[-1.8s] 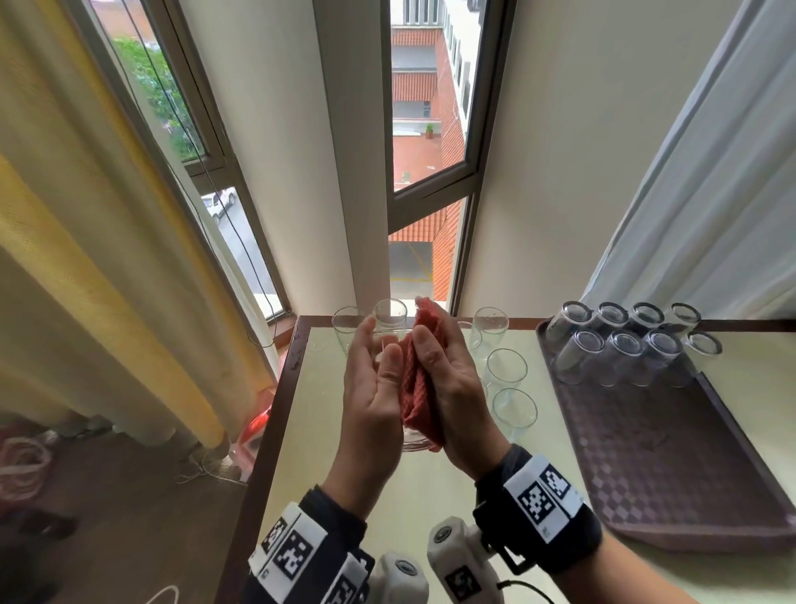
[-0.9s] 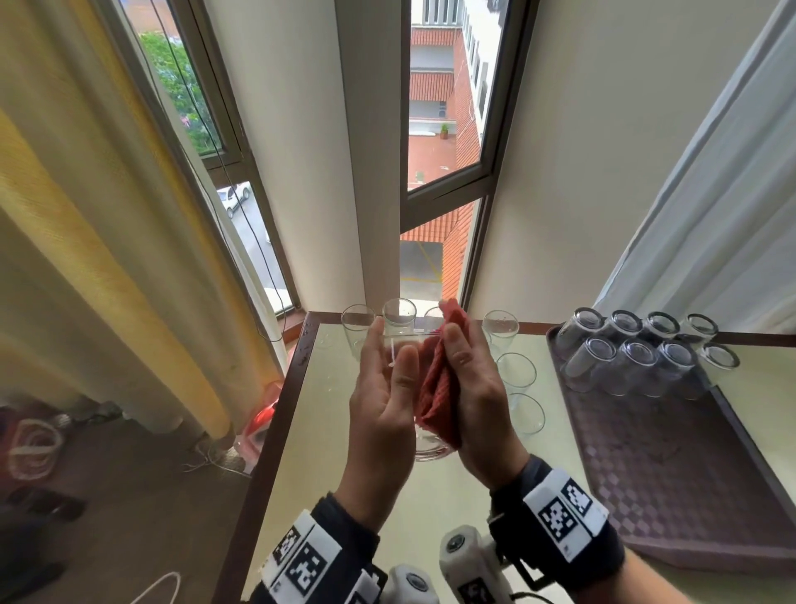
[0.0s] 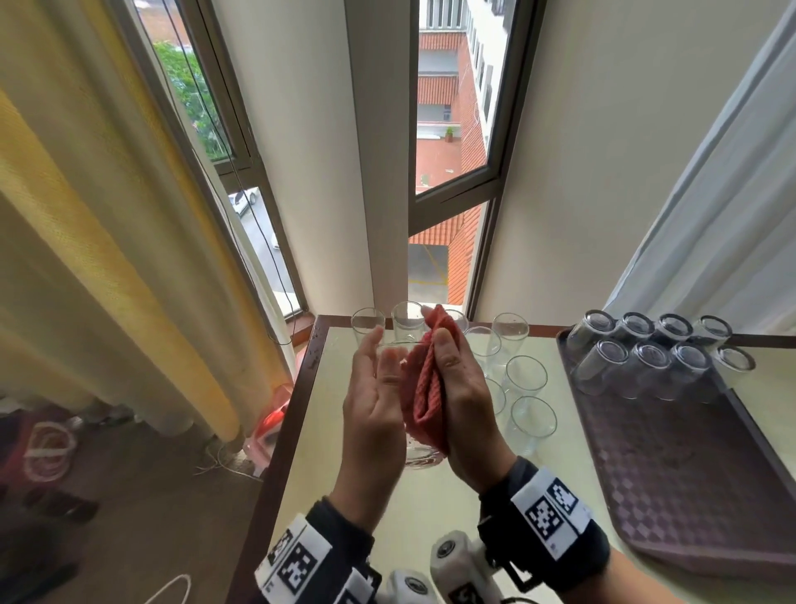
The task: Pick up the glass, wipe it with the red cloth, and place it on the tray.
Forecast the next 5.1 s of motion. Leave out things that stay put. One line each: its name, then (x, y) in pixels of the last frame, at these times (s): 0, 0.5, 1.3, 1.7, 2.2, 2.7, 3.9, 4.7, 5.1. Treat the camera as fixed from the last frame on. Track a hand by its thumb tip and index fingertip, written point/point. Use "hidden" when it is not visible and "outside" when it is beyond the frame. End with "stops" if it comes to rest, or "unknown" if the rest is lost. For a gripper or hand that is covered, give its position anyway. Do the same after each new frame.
red cloth: (425, 386) (415, 393) (438, 403) (449, 407) (476, 407) (465, 402) (444, 452) (461, 410) (446, 408)
clear drinking glass: (407, 403) (396, 405) (415, 412) (419, 413) (431, 397) (417, 410) (404, 398) (438, 439) (421, 433)
left hand: (391, 355)/(391, 325) (394, 354)/(375, 313) (430, 370)/(394, 325) (451, 372)/(404, 333) (458, 371)/(431, 348) (417, 367)/(417, 385) (460, 418)/(404, 360) (478, 489)/(459, 405) (463, 473)/(442, 397)
right hand: (434, 337)/(416, 314) (414, 345)/(399, 312) (444, 348)/(423, 333) (456, 347)/(417, 343) (472, 363)/(459, 352) (452, 371)/(444, 368) (438, 377)/(420, 391) (463, 371)/(429, 355) (431, 369)/(403, 353)

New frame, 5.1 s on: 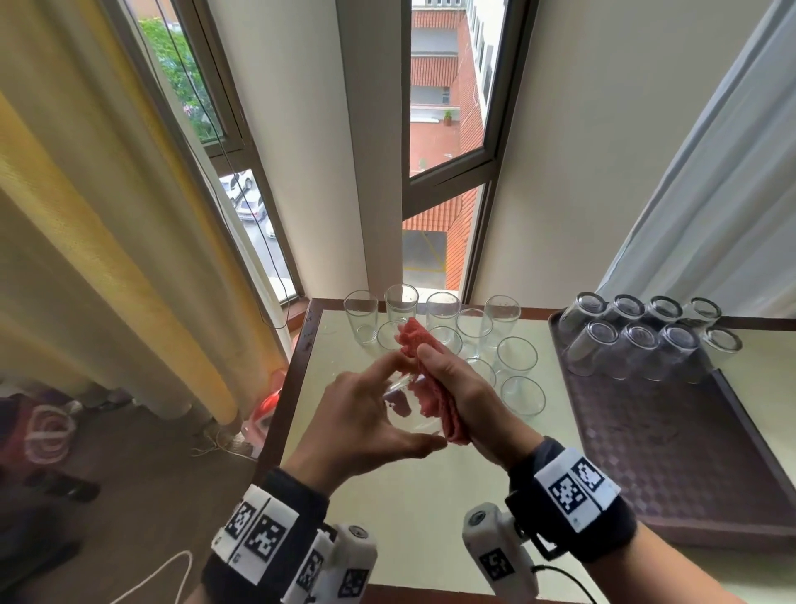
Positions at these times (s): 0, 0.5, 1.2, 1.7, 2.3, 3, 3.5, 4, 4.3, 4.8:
red cloth: (432, 384) (400, 401) (411, 484) (419, 474) (420, 482) stops
clear drinking glass: (408, 408) (364, 386) (267, 435) (240, 471) (364, 443) hidden hidden hidden hidden (606, 379)
left hand: (448, 447)/(429, 373) (408, 422)/(386, 353) (305, 437)/(276, 385) (266, 469)/(260, 425) (373, 459)/(385, 405) unknown
right hand: (418, 346)/(392, 331) (401, 363)/(374, 364) (392, 468)/(382, 467) (362, 528)/(389, 482) (385, 456)/(377, 452) unknown

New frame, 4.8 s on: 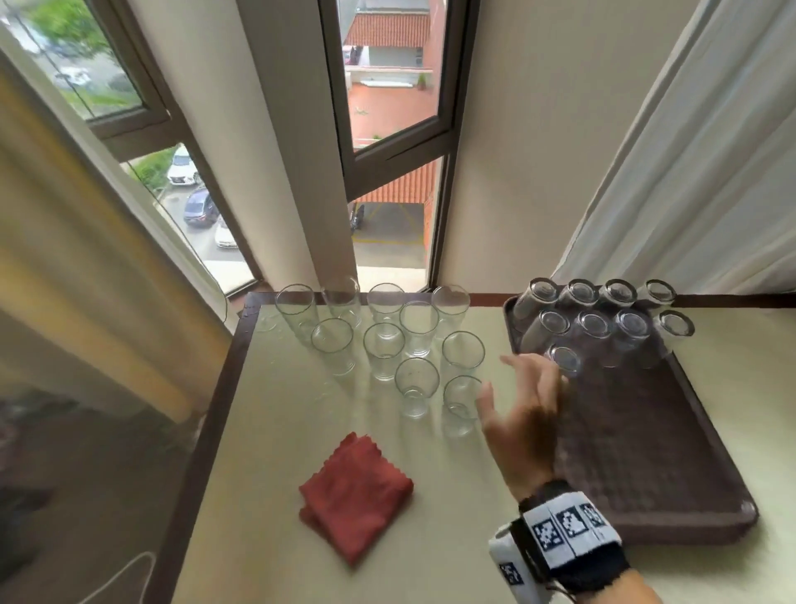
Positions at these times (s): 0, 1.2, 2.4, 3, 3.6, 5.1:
red cloth: (356, 496) hidden (558, 437) (455, 417) (432, 384) (445, 361)
clear drinking glass: (461, 405) (461, 405) (492, 437) (433, 415) (411, 394) (429, 376)

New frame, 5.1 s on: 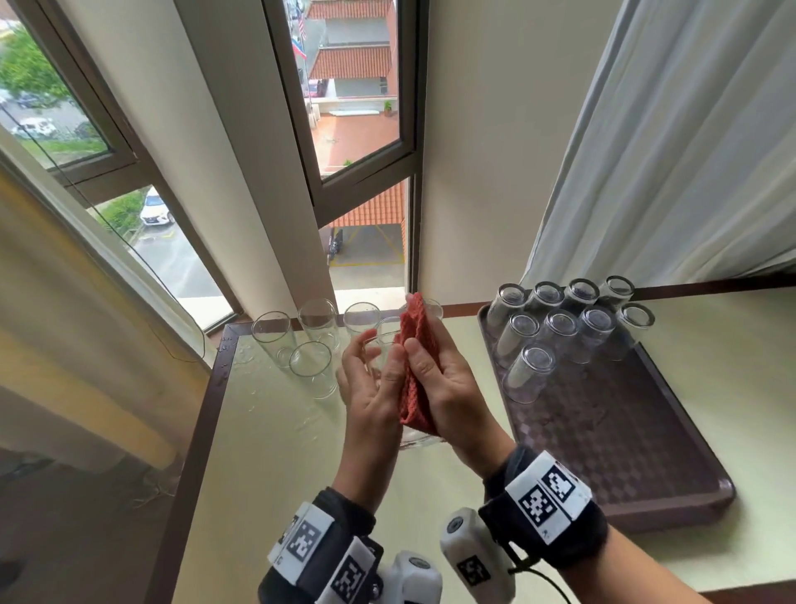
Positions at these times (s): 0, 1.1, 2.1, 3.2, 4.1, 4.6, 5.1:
red cloth: (415, 370) (409, 385) (410, 373) (451, 389) (451, 383) (451, 398) (449, 406)
left hand: (403, 343)/(386, 327) (384, 353)/(383, 334) (396, 344)/(389, 322) (426, 358)/(413, 368) (430, 357)/(407, 358) (446, 398)/(386, 334) (452, 387)/(390, 327)
right hand: (403, 344)/(401, 301) (408, 356)/(412, 312) (406, 347)/(413, 308) (437, 371)/(434, 348) (445, 344)/(438, 353) (453, 349)/(438, 353) (444, 359)/(431, 355)

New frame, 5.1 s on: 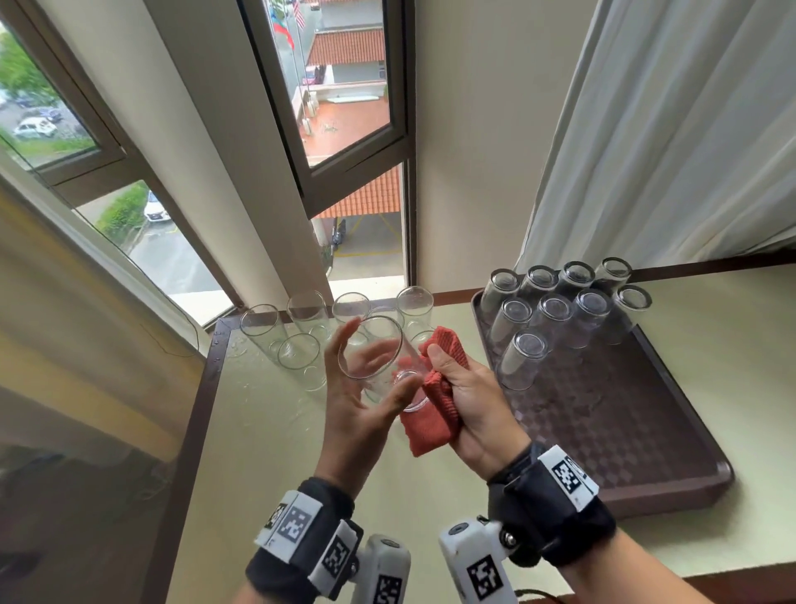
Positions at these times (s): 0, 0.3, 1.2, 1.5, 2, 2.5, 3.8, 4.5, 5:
red cloth: (433, 396) (452, 380) (430, 395) (429, 394) (451, 411) (468, 459) (456, 479) stops
clear drinking glass: (384, 362) (385, 386) (392, 413) (394, 413) (389, 427) (367, 453) hidden hidden hidden
left hand: (427, 378)/(367, 318) (410, 393)/(372, 344) (439, 426)/(409, 389) (435, 421)/(409, 383) (435, 437)/(400, 396) (403, 452)/(373, 407) unknown
right hand: (428, 349)/(415, 344) (455, 338)/(441, 334) (415, 372)/(398, 371) (410, 371)/(393, 361) (415, 403)/(413, 407) (421, 488)/(441, 455) unknown

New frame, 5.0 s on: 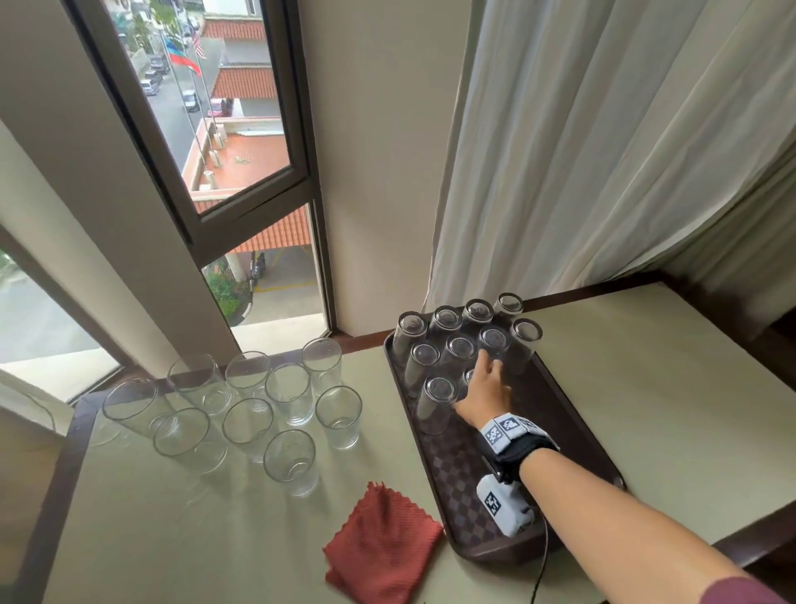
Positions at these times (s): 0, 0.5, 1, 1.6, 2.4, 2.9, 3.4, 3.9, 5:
red cloth: (381, 545) hidden hidden (399, 494) (337, 476) (232, 545) (246, 538) (234, 570) (230, 543)
clear drinking glass: (292, 462) (292, 462) (292, 462) (291, 460) (305, 531) (193, 563) (203, 571) (181, 587) (169, 579)

